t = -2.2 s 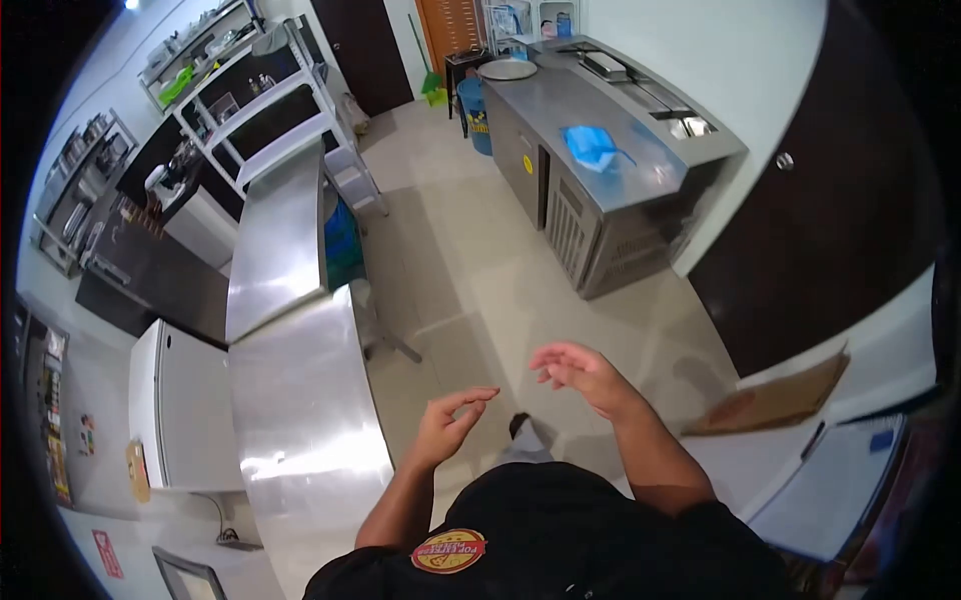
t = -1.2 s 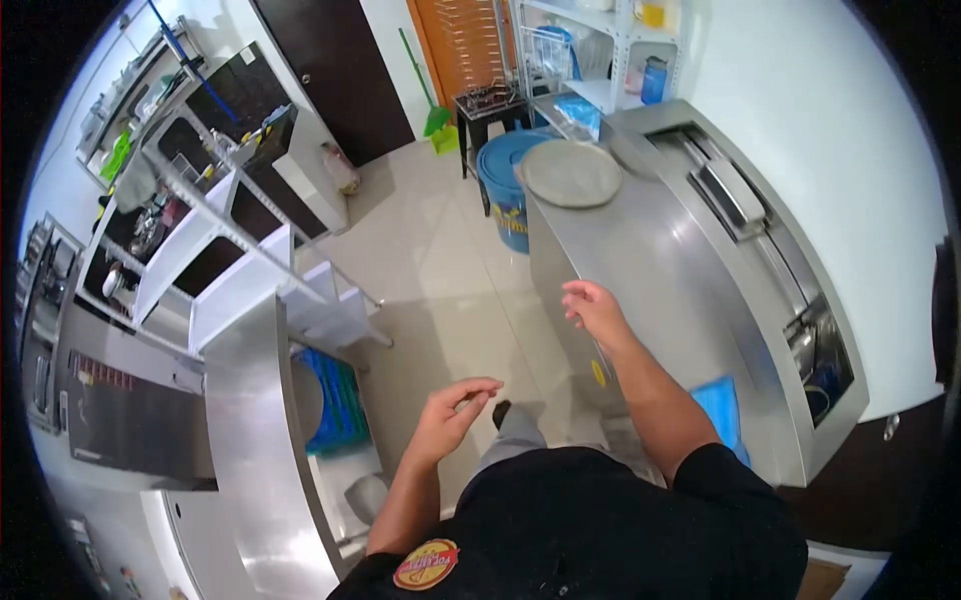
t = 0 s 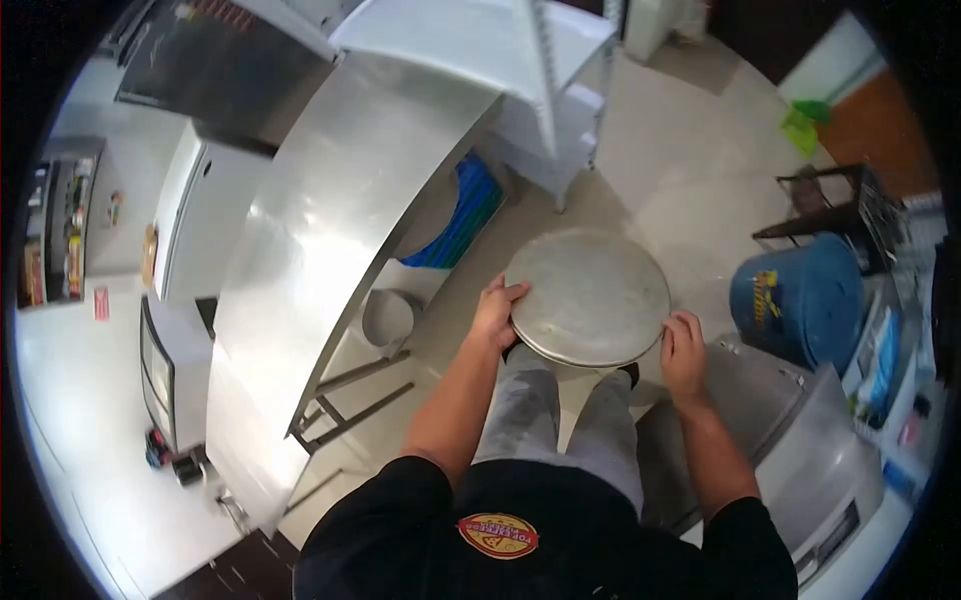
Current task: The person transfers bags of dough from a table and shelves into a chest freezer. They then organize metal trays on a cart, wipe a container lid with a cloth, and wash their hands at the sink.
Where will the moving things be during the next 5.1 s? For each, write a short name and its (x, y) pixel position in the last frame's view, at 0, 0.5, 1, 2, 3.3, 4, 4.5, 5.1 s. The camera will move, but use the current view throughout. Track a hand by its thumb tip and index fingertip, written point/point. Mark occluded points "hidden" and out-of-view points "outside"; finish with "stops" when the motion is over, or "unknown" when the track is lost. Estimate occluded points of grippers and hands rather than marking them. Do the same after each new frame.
round metal pizza tray: (589, 297) (521, 242) (535, 258) (541, 274) hidden hidden hidden hidden
stack of round metal trays: (428, 214) (428, 214) (428, 214) (420, 194) (434, 213) hidden hidden hidden
blue plastic bag pack: outside outside outside outside outside outside (643, 599) (863, 358)
left hand: (524, 275)/(525, 267) (466, 245)/(464, 236) (458, 236)/(461, 224) (457, 213)/(450, 209) (475, 238)/(471, 232) (743, 375)/(765, 360) (715, 572)/(727, 564) (871, 359)/(870, 349)
right hand: (665, 328)/(670, 316) (580, 270)/(578, 265) (570, 289)/(572, 287) (555, 297)/(557, 291) (576, 374)/(571, 367) (743, 537)/(752, 514) (653, 588)/(656, 594) (877, 403)/(883, 398)

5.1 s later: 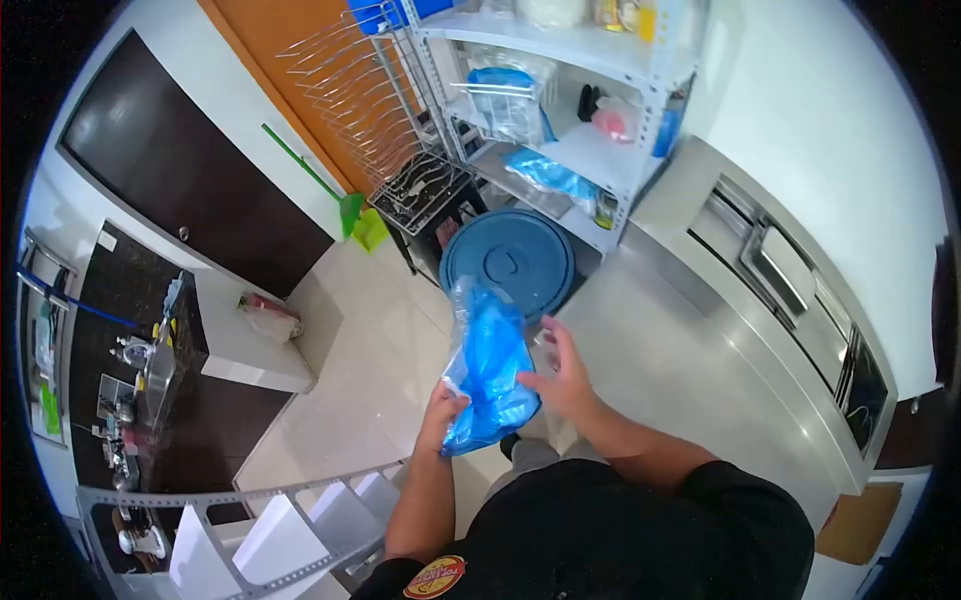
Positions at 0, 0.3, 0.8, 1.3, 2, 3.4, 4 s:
blue plastic bag pack: (486, 369) (517, 199) (486, 68) (464, 75) stops
flat blue and clear plastic packet: (550, 175) (550, 175) (550, 175) (541, 175) (481, 144) stops
left hand: (472, 395)/(476, 361) (450, 256)/(457, 235) (480, 70)/(486, 65) (445, 75)/(445, 61) (437, 239)/(448, 225) (167, 393)/(168, 392) (161, 357)/(163, 353)
right hand: (516, 378)/(519, 346) (573, 191)/(550, 178) (516, 83)/(517, 81) (575, 203)/(580, 212) (535, 181)/(540, 181) (167, 347)/(169, 349) (159, 302)/(159, 304)

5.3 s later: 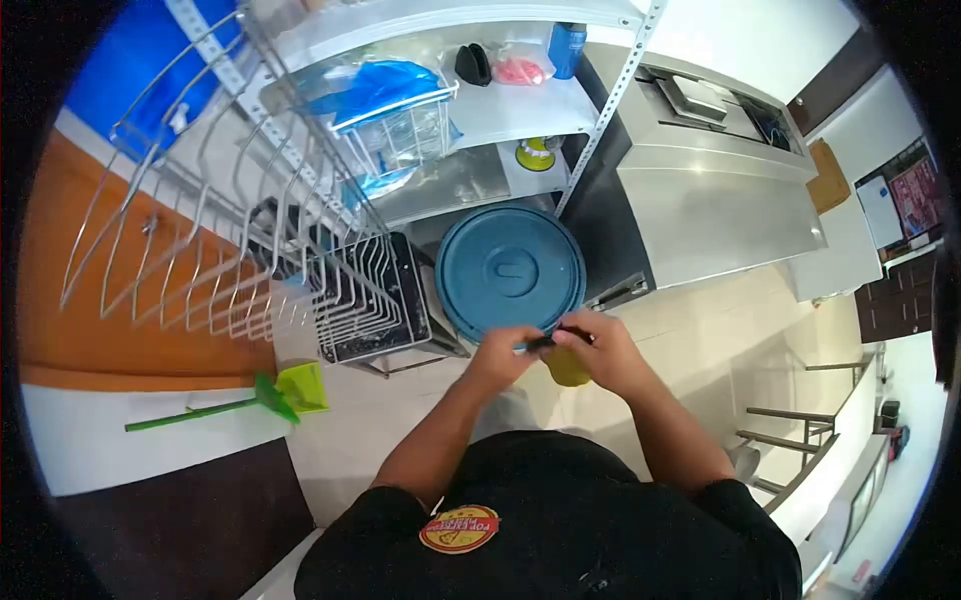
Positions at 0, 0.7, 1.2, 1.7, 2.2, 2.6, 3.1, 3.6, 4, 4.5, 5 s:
yellow and black cloth: (565, 357) (563, 244) (525, 280) (476, 286) (453, 267) (497, 174) (463, 155) (474, 177) (484, 187) (467, 188) (436, 176)
left hand: (550, 353)/(549, 340) (544, 286)/(527, 278) (491, 303)/(474, 289) (461, 309)/(443, 311) (474, 302)/(452, 303) (478, 300)/(457, 298) (474, 301)/(457, 296) (453, 202)/(426, 189) (444, 211)/(429, 194) (438, 204)/(427, 192) (444, 180)/(421, 183)
right hand: (562, 339)/(564, 332) (574, 273)/(574, 276) (537, 298)/(549, 278) (490, 322)/(477, 303) (459, 300)/(452, 278) (503, 170)/(501, 168) (456, 169)/(460, 157) (486, 183)/(474, 175) (494, 210)/(482, 196) (478, 215)/(465, 201) (446, 189)/(441, 182)

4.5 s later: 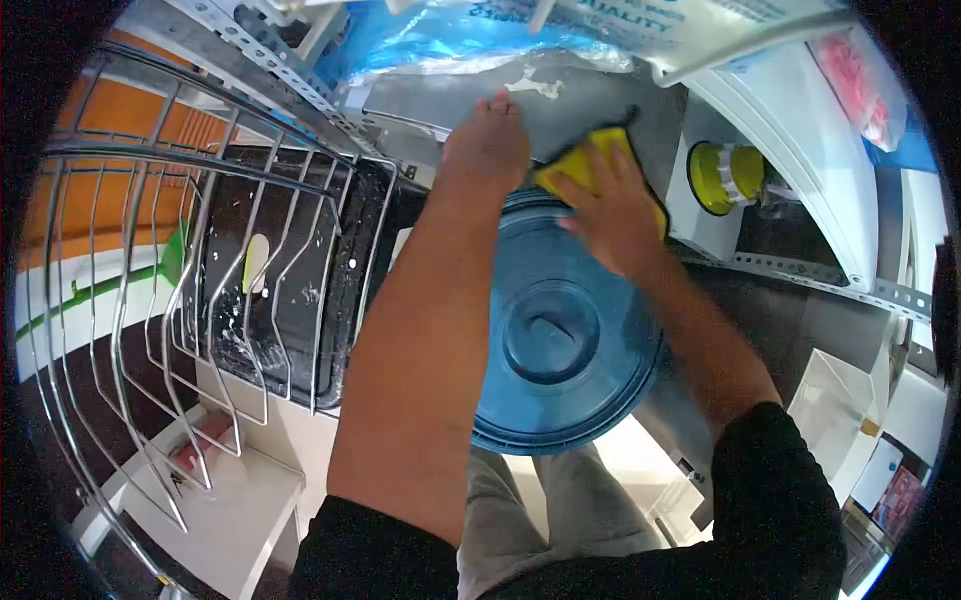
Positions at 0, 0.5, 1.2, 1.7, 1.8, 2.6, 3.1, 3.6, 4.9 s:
yellow and black cloth: (601, 175) (538, 85) (647, 268) (494, 362) (500, 290) (527, 298) (429, 438) (277, 570) (175, 587)
left hand: (509, 140)/(504, 102) (555, 109)/(501, 82) (552, 107)/(506, 83) (492, 459)/(502, 430) (462, 505)/(470, 485) outside outside outside outside
right hand: (569, 215)/(564, 171) (542, 123)/(541, 101) (591, 260)/(638, 232) (488, 445)/(459, 422) (486, 369)/(481, 333) (524, 352)/(519, 330) (420, 585)/(395, 581) outside outside

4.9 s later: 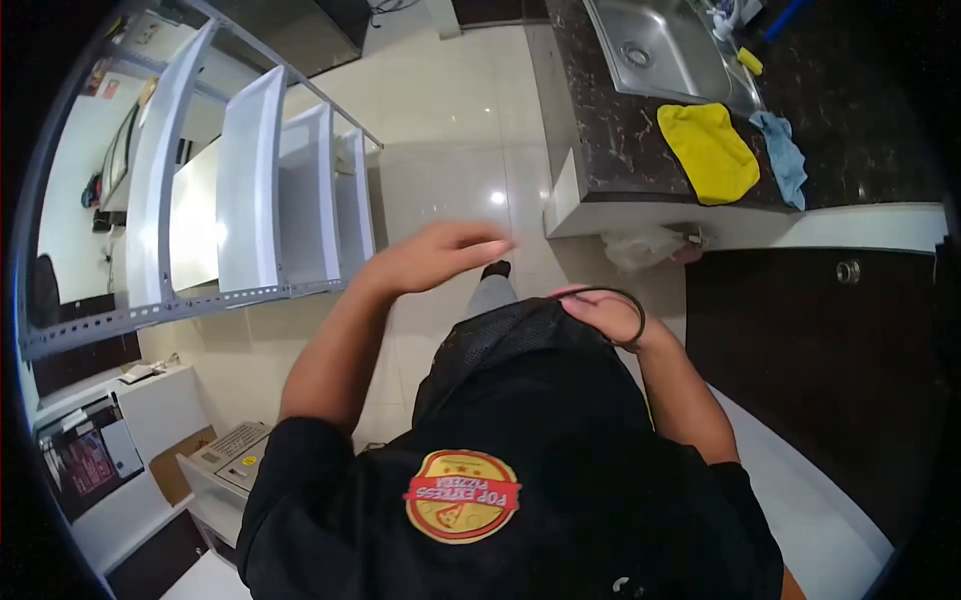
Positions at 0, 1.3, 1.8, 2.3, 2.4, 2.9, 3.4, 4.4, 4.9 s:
left hand: (504, 252)/(512, 248) (336, 343)/(348, 330) outside outside outside/(661, 2) (656, 71)/(669, 68) (657, 38)/(659, 47) outside outside
right hand: (568, 302)/(550, 290) (478, 51)/(472, 59) (696, 2)/(699, 3) (690, 25)/(685, 22) (677, 29)/(672, 29) (665, 44)/(659, 39) (651, 49)/(646, 58) outside outside

